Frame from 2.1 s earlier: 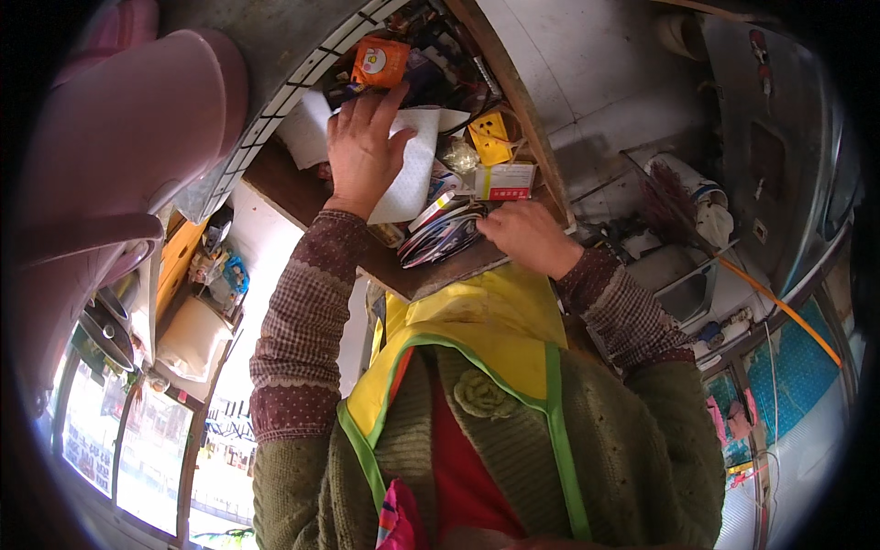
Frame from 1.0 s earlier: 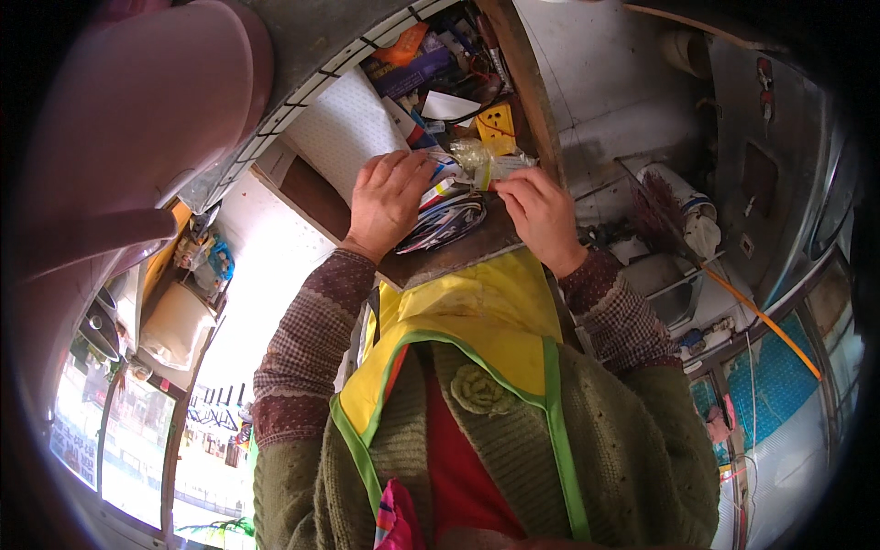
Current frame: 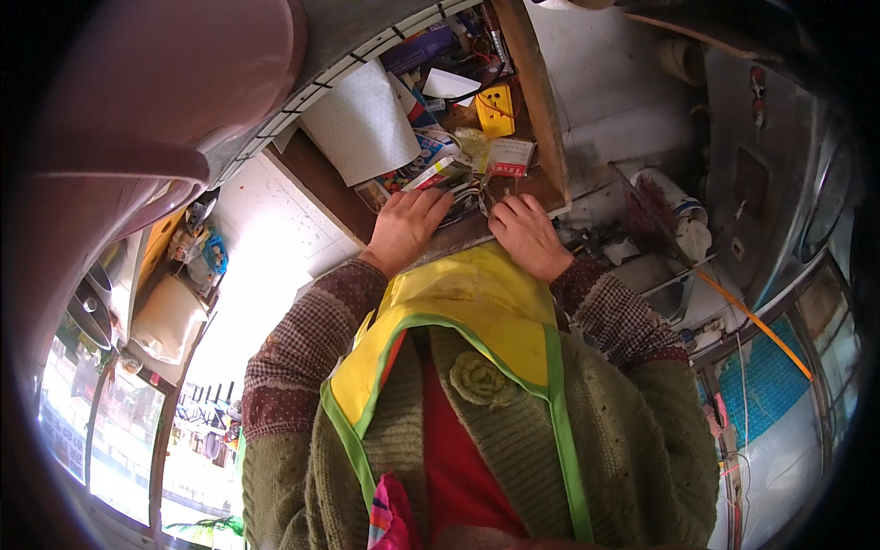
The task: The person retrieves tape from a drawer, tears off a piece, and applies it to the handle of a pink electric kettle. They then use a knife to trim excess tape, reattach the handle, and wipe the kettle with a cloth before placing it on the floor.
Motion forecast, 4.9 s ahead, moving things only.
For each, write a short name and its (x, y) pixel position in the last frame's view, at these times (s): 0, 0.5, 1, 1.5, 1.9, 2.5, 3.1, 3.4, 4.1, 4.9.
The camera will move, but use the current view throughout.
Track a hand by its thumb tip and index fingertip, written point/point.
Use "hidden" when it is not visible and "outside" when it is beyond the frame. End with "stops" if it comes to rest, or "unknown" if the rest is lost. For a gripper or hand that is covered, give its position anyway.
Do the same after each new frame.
roll of clear tape: hidden hidden hidden hidden (470, 203) (470, 203) hidden hidden (488, 312) outside
bundle of flat packets: (447, 195) (445, 195) (450, 196) (446, 176) (399, 155) (394, 147) (391, 149) (405, 150) hidden hidden
small red and white box: (509, 158) (509, 158) (509, 158) (509, 158) (509, 158) (494, 173) (496, 208) stops
left hand: (434, 222)/(448, 196) (412, 215)/(438, 179) (426, 250)/(439, 223) (420, 212)/(428, 178) (380, 180)/(354, 139) (372, 178)/(351, 138) (365, 178)/(345, 137) (368, 180)/(361, 133) (455, 332)/(449, 247) unknown
right hand: (502, 234)/(499, 225) (510, 252)/(504, 241) (513, 249)/(506, 239) (515, 247)/(506, 237) (513, 244)/(506, 236) (519, 203)/(504, 187) (479, 187)/(474, 184) (477, 182)/(467, 177) (497, 339)/(489, 255) unknown

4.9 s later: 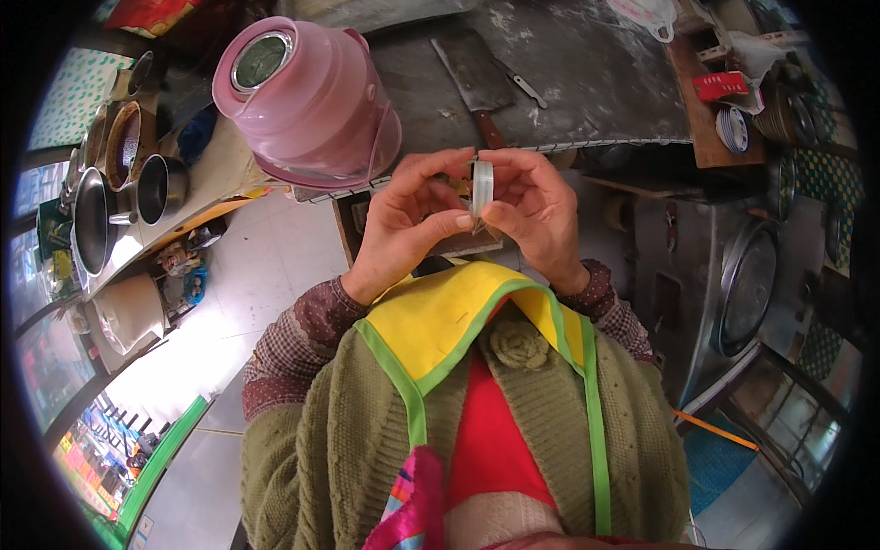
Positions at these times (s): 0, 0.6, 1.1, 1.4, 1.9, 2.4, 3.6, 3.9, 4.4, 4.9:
roll of clear tape: (483, 188) (499, 188) (484, 187) (459, 164) (464, 148) (477, 143) (435, 103) (420, 104) (412, 104) (420, 105)
left hand: (466, 222)/(464, 152) (478, 223)/(479, 198) (443, 206)/(445, 193) (416, 187)/(405, 170) (413, 178)/(401, 166) (412, 172)/(393, 159) (394, 170)/(361, 146) (381, 170)/(367, 147) (374, 161)/(371, 152) (375, 162)/(367, 155)
right hand: (481, 208)/(486, 155) (496, 201)/(504, 162) (473, 213)/(486, 180) (452, 189)/(455, 160) (459, 176)/(457, 152) (454, 160)/(446, 147) (412, 118)/(410, 124) (395, 126)/(403, 130) (389, 133)/(398, 131) (404, 131)/(402, 136)

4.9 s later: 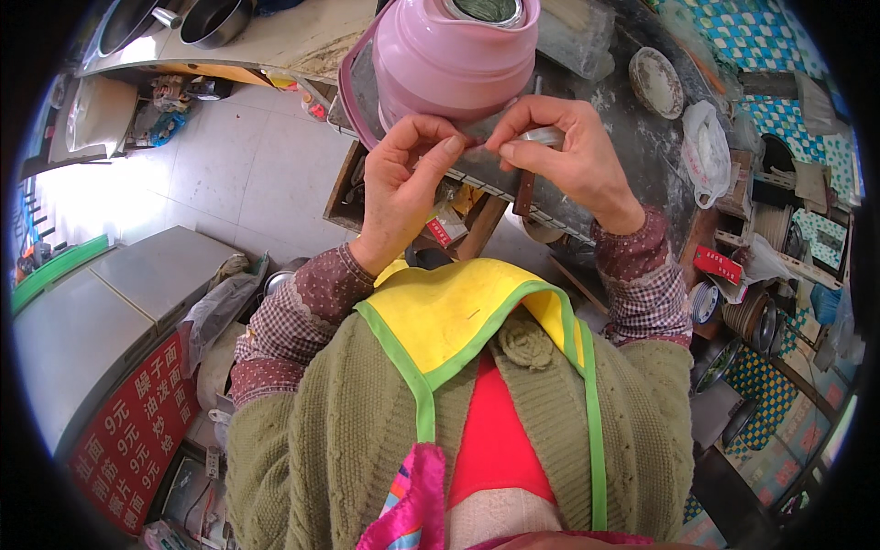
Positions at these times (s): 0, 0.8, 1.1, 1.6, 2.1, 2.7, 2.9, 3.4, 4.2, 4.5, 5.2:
roll of clear tape: (539, 139) (516, 193) (515, 198) (514, 195) (518, 188) (527, 189) (531, 188) (531, 184) (528, 197) (527, 199) (547, 205)
left hand: (459, 149)/(456, 137) (476, 178)/(464, 148) (475, 173)/(463, 145) (471, 168)/(470, 154) (476, 178)/(479, 159) (474, 174)/(471, 148) (477, 181)/(472, 156) (474, 171)/(483, 161) (465, 169)/(458, 143) (468, 182)/(474, 164) (480, 205)/(480, 178)
right hand: (507, 146)/(498, 147) (505, 158)/(484, 155) (506, 161)/(484, 152) (502, 168)/(484, 158) (497, 175)/(490, 173) (497, 175)/(493, 172) (505, 171)/(501, 169) (500, 170)/(500, 167) (500, 188)/(494, 177) (503, 190)/(495, 181) (508, 190)/(518, 178)

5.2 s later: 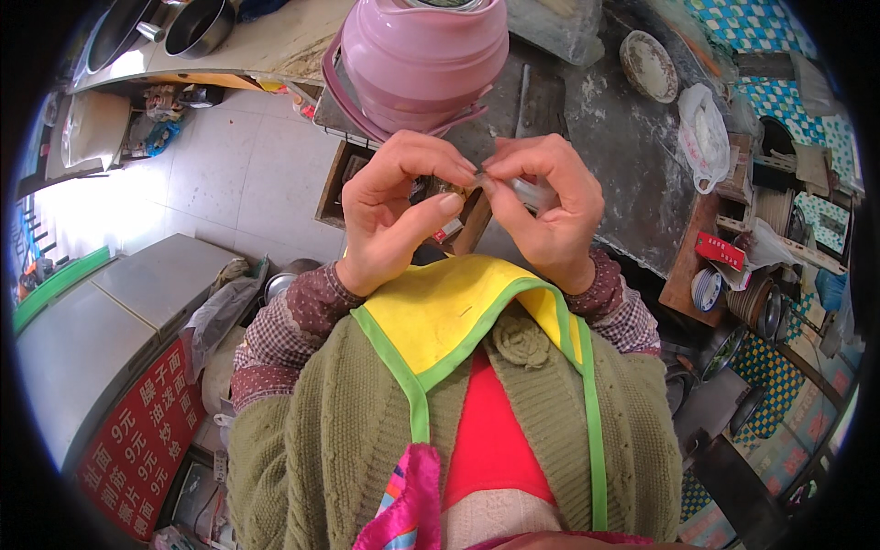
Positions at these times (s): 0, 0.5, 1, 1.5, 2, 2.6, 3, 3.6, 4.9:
roll of clear tape: (529, 195) (533, 191) (532, 189) (534, 186) (529, 189) (545, 188) (536, 202) (529, 207) (528, 217)
left hand: (459, 199)/(457, 171) (473, 210)/(469, 170) (470, 201)/(471, 183) (476, 200)/(478, 175) (475, 191)/(476, 174) (485, 190)/(482, 152) (481, 171)/(478, 148) (486, 201)/(492, 168) (473, 192)/(461, 131)
right hand: (489, 182)/(497, 169) (489, 187)/(507, 179) (494, 187)/(502, 178) (499, 182)/(505, 172) (498, 185)/(502, 172) (513, 178)/(518, 173) (507, 199)/(501, 192) (518, 194)/(503, 188) (518, 184)/(508, 195)

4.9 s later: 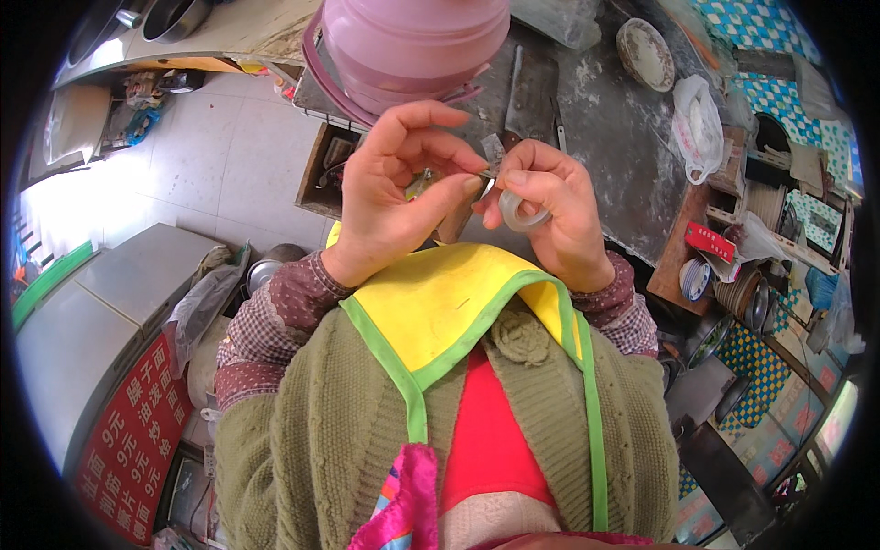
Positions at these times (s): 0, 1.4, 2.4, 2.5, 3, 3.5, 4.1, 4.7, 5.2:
roll of clear tape: (524, 208) (540, 187) (515, 164) (519, 162) (521, 145) (513, 162) (494, 138) (492, 134) (480, 147)
pink thermos kettle with handle: (413, 40) (413, 40) (413, 40) (413, 40) (413, 40) (413, 40) (443, 30) stops
left hand: (464, 180)/(453, 113) (483, 185)/(491, 164) (443, 146)/(450, 141) (443, 151)/(449, 144) (451, 157)/(448, 147) (441, 164)/(435, 151) (413, 147)/(411, 141) (402, 132)/(396, 130) (397, 136)/(380, 128)
right hand: (514, 172)/(503, 183) (496, 180)/(517, 163) (487, 161)/(498, 141) (489, 161)/(503, 143) (495, 152)/(511, 127) (484, 178)/(491, 143) (461, 154)/(469, 125) (456, 143)/(464, 118) (452, 153)/(460, 128)

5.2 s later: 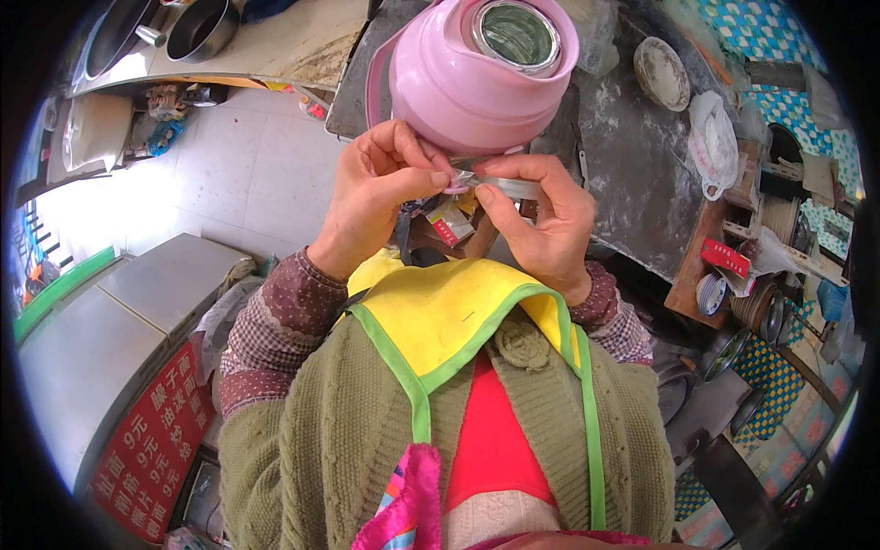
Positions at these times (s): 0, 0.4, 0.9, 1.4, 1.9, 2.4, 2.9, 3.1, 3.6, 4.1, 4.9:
roll of clear tape: (512, 188) (498, 183) (491, 184) (502, 186) (527, 201) (541, 218) (554, 238) (557, 240) (555, 215) (542, 198) (540, 178)
left hand: (436, 178)/(420, 170) (430, 178)/(416, 162) (419, 178)/(426, 166) (424, 181)/(426, 165) (440, 198)/(449, 161) (468, 229)/(480, 217) (518, 235)/(513, 240) (528, 227)/(519, 236) (534, 205)/(523, 216) (529, 188)/(519, 199) (448, 205)/(447, 207)
right hand: (486, 193)/(493, 170) (472, 189)/(479, 169) (465, 186)/(474, 172) (473, 186)/(482, 172) (499, 205)/(511, 184) (514, 230)/(527, 206) (534, 251)/(541, 229) (546, 247)/(552, 224) (549, 219)/(553, 198) (532, 205)/(532, 186) (544, 178)/(528, 166)

